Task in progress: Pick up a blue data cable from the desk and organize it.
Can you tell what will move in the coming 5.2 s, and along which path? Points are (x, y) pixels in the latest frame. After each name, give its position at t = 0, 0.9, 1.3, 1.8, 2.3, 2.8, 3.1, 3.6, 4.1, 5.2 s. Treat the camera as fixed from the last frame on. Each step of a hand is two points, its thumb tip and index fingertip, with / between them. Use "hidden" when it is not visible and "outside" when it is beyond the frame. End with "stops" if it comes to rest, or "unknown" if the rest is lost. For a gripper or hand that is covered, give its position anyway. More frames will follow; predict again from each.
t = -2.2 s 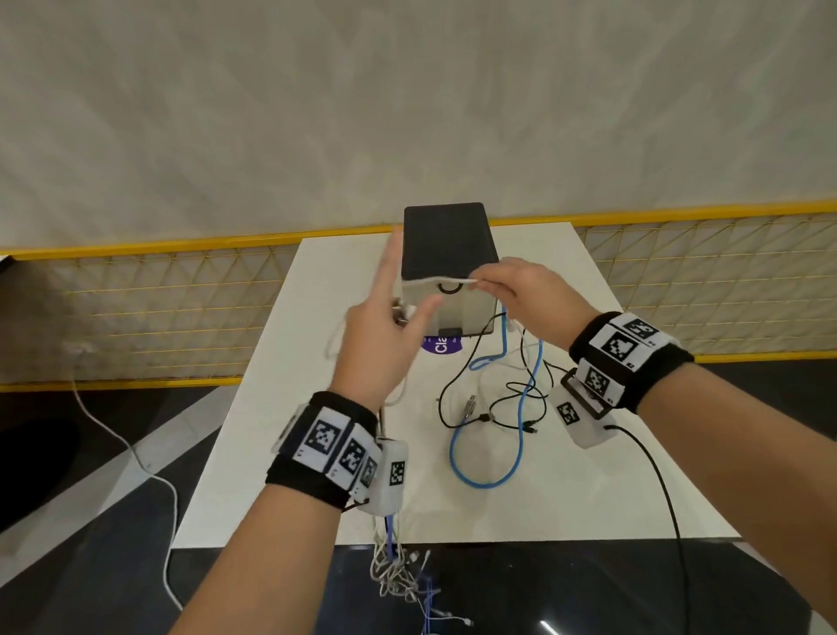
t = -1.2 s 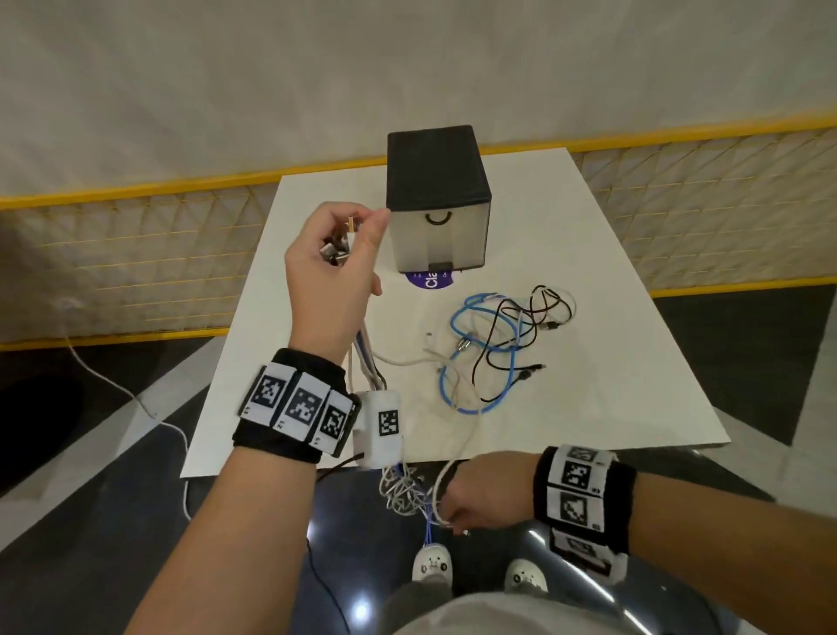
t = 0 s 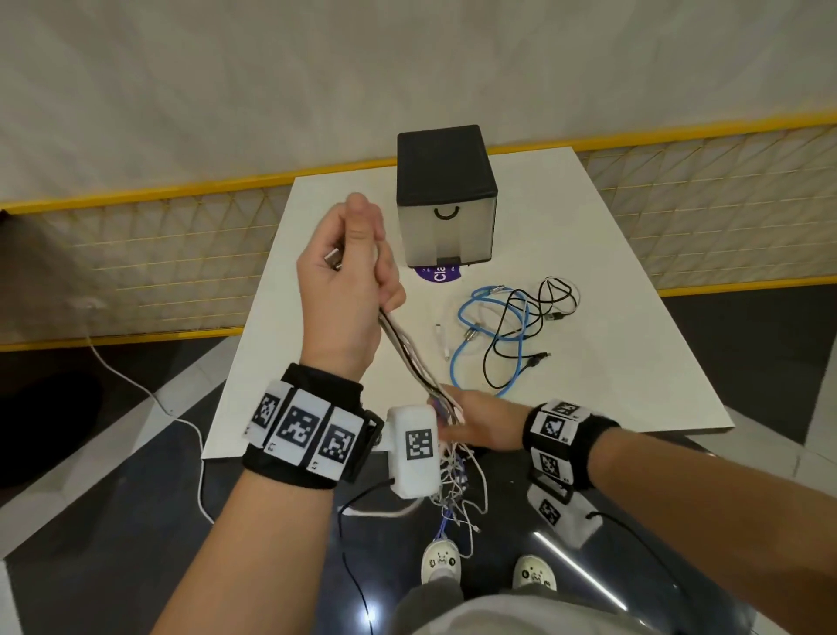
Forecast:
bundle of mixed data cables: (421, 373) (392, 378) (412, 360) (382, 297) (414, 381) (410, 369) (423, 382) (415, 388) (418, 395) (433, 392)
blue data cable: (492, 330) (486, 306) (484, 288) (473, 267) (468, 216) (473, 184) (497, 237) (473, 176) (450, 218) (444, 333)
left hand: (357, 199)/(384, 240) (401, 265)/(386, 277) (459, 274)/(430, 271) (344, 168)/(358, 191) (446, 173)/(450, 165) (381, 144)/(384, 155) (480, 190)/(472, 177) (446, 172)/(427, 130) (402, 162)/(403, 172) (466, 229)/(460, 228)
right hand: (432, 438)/(431, 414) (462, 376)/(448, 364) (460, 352)/(439, 340) (506, 306)/(510, 329) (479, 223)/(480, 233) (521, 244)/(515, 262) (474, 199)/(470, 208) (489, 191)/(480, 195) (505, 167)/(498, 172) (399, 359)/(399, 365)

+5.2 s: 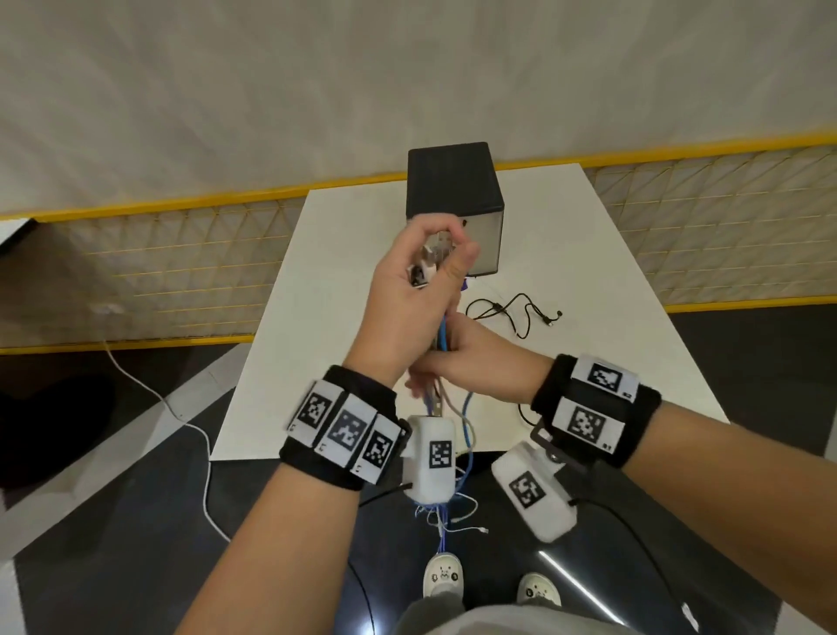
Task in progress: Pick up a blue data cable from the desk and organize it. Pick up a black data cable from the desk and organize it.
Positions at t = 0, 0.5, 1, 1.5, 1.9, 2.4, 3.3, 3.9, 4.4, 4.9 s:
bundle of mixed data cables: (435, 397) (458, 407) (443, 387) (441, 372) (457, 364) (414, 310) (429, 397) (429, 407) (416, 417) (403, 352)
blue data cable: (445, 338) (446, 322) (434, 367) (437, 352) hidden hidden hidden hidden hidden hidden
long black data cable: (504, 312) (504, 312) (504, 312) (490, 357) (513, 296) (484, 268) (475, 187) (465, 169) (444, 192) (465, 215)
left hand: (469, 241)/(464, 240) (469, 270)/(438, 228) (411, 253)/(419, 259) (434, 244)/(437, 253) (501, 258)/(491, 256) (388, 177)/(394, 195) (454, 216)/(452, 224) (443, 186)/(437, 196) (401, 195)/(405, 199) (422, 220)/(420, 232)
right hand: (403, 364)/(403, 370) (414, 331)/(434, 348) (460, 396)/(454, 377) (561, 387)/(573, 374) (502, 286)/(499, 287) (510, 322)/(511, 338) (499, 212)/(497, 214) (485, 197)/(483, 201) (531, 225)/(519, 217) (559, 226)/(526, 189)

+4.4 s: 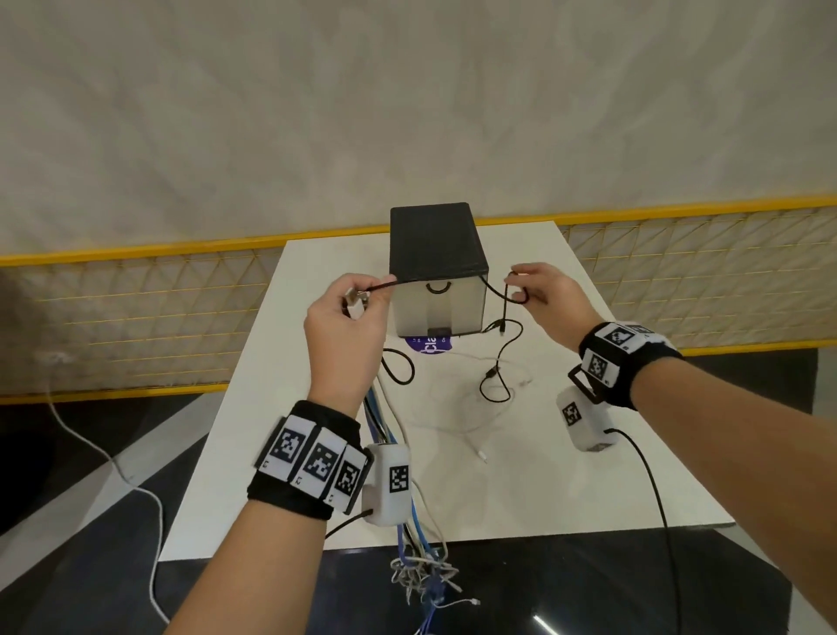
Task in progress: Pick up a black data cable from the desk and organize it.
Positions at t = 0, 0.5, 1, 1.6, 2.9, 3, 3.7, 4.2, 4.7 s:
bundle of mixed data cables: (408, 534) (392, 448) (382, 461) (417, 497) (433, 520) (433, 522) (411, 507) (365, 536) (386, 536)
long black data cable: (438, 279) (460, 303) (475, 363) (503, 480) (491, 566) (495, 594) (478, 540) (440, 466) (462, 390)
left hand: (390, 276)/(395, 283) (412, 300)/(410, 314) (414, 322)/(410, 336) (458, 379)/(459, 331) (414, 356)/(420, 328) (415, 358)/(422, 332) (431, 364)/(436, 330) (327, 352)/(324, 313) (377, 382)/(389, 343)
right hand: (520, 295)/(507, 286) (548, 299)/(514, 261) (525, 435)/(517, 449) (533, 461)/(510, 390) unknown

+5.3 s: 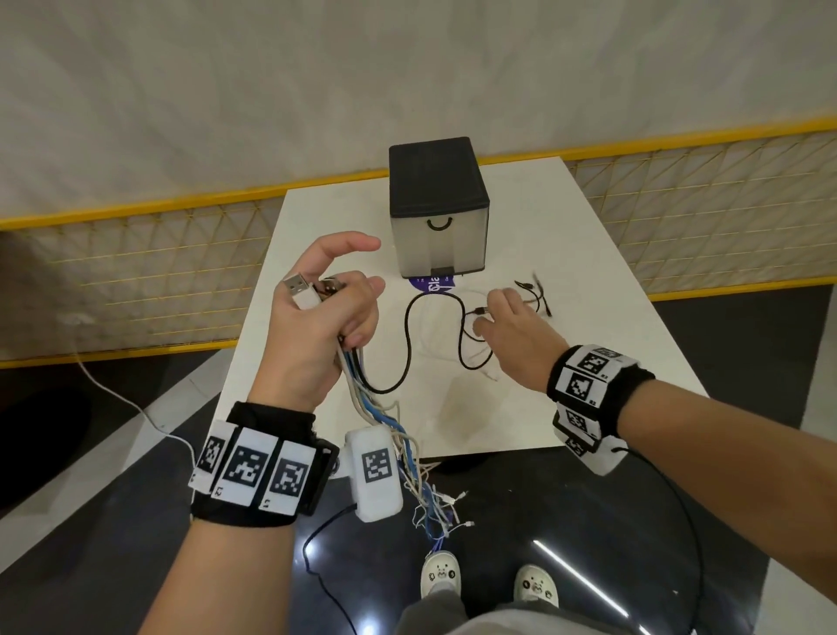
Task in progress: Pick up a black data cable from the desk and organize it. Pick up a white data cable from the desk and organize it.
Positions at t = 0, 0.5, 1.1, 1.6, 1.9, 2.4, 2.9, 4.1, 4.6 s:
bundle of mixed data cables: (383, 419) (394, 415) (432, 419) (393, 379) (389, 361) (387, 357) (397, 361) (384, 398) (393, 385)
long black data cable: (434, 295) (449, 380) (429, 366) (439, 362) (427, 347) (421, 352) (426, 346) (428, 372) (423, 358)
thin white data cable: (484, 353) (484, 353) (484, 353) (484, 353) (444, 356) (427, 260) (403, 259) (393, 333) hidden
short black data cable: (530, 293) (530, 293) (530, 293) (530, 293) (530, 293) (530, 293) (530, 293) (530, 293) (493, 308)
left hand: (375, 284)/(382, 246) (403, 283)/(407, 249) (438, 286)/(443, 273) (376, 255)/(372, 240) (381, 245)/(383, 238) (402, 241)/(395, 233) (349, 233)/(356, 248) (344, 278)/(344, 289) (373, 277)/(371, 281)
right hand: (514, 339)/(493, 336) (491, 482)/(461, 471) (405, 382)/(401, 376) (483, 374)/(451, 368) (464, 369)/(436, 367) (445, 300)/(443, 306) (450, 327)/(451, 346) (491, 351)/(475, 347) (475, 358)/(465, 347)

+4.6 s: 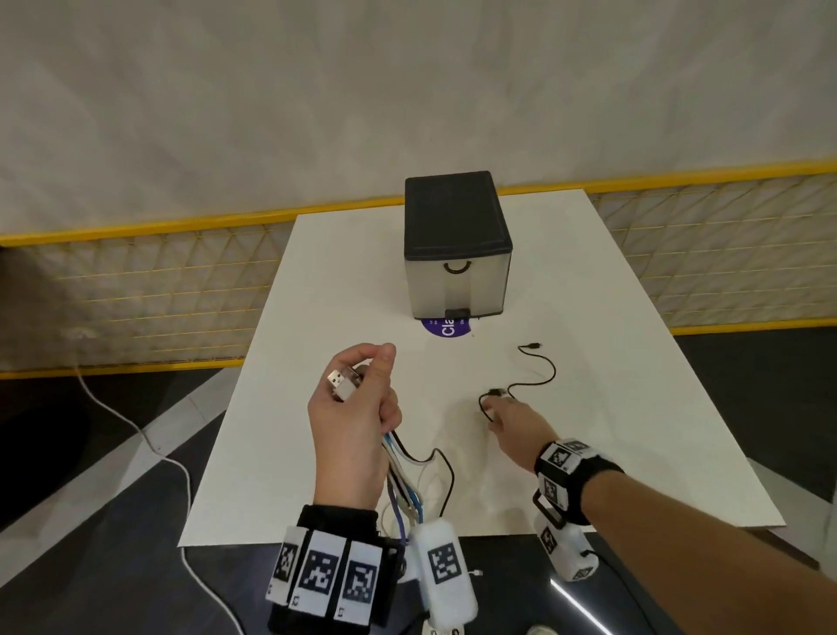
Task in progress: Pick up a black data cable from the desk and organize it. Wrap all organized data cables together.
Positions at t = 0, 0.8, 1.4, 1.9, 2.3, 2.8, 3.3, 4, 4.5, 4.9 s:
bundle of mixed data cables: (404, 487) (443, 451) (444, 473) (483, 560) (480, 553) (527, 550) (548, 520) (529, 492) (511, 470) (500, 452)
long black data cable: (441, 454) (470, 471) (497, 485) hidden hidden hidden hidden hidden hidden hidden
short black data cable: (521, 384) (493, 424) (499, 474) (637, 485) hidden hidden hidden hidden hidden hidden
left hand: (385, 352)/(382, 358) (495, 361)/(482, 350) (426, 313)/(429, 296) (524, 396)/(525, 377) (537, 383)/(540, 366) (525, 361)/(529, 338) (519, 332)/(551, 298) (488, 330)/(537, 326) (545, 347)/(522, 332) (457, 268)/(454, 290)
right hand: (493, 420)/(482, 405) (507, 423)/(499, 432) (512, 526)/(505, 549) (480, 498)/(481, 440) (465, 502)/(462, 383) (453, 441)/(491, 473) (470, 413)/(513, 434) (458, 401)/(489, 414) (459, 391)/(454, 332) (447, 379)/(475, 413)

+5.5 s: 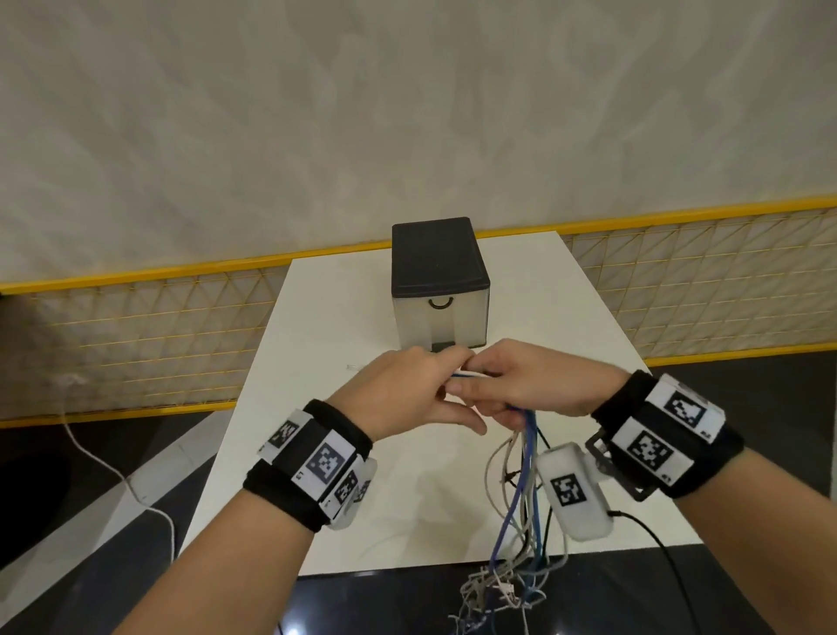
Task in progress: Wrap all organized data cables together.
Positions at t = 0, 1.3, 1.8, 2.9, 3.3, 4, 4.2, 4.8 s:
bundle of mixed data cables: (522, 458) (431, 387) (431, 399) (462, 346) (457, 332) (446, 362) (442, 354) (416, 351)
left hand: (488, 423)/(480, 368) (394, 295)/(396, 318) (364, 277)/(372, 319) (443, 347)/(445, 353) (450, 331)/(437, 354) (447, 317)/(439, 325) (423, 302)/(428, 310) (383, 265)/(376, 267)
right hand: (442, 379)/(466, 407) (441, 391)/(447, 418) (446, 429)/(459, 443) (470, 374)/(464, 378) (468, 344)/(472, 368) (445, 388)/(439, 324) (449, 390)/(456, 367) (431, 417)/(440, 415)

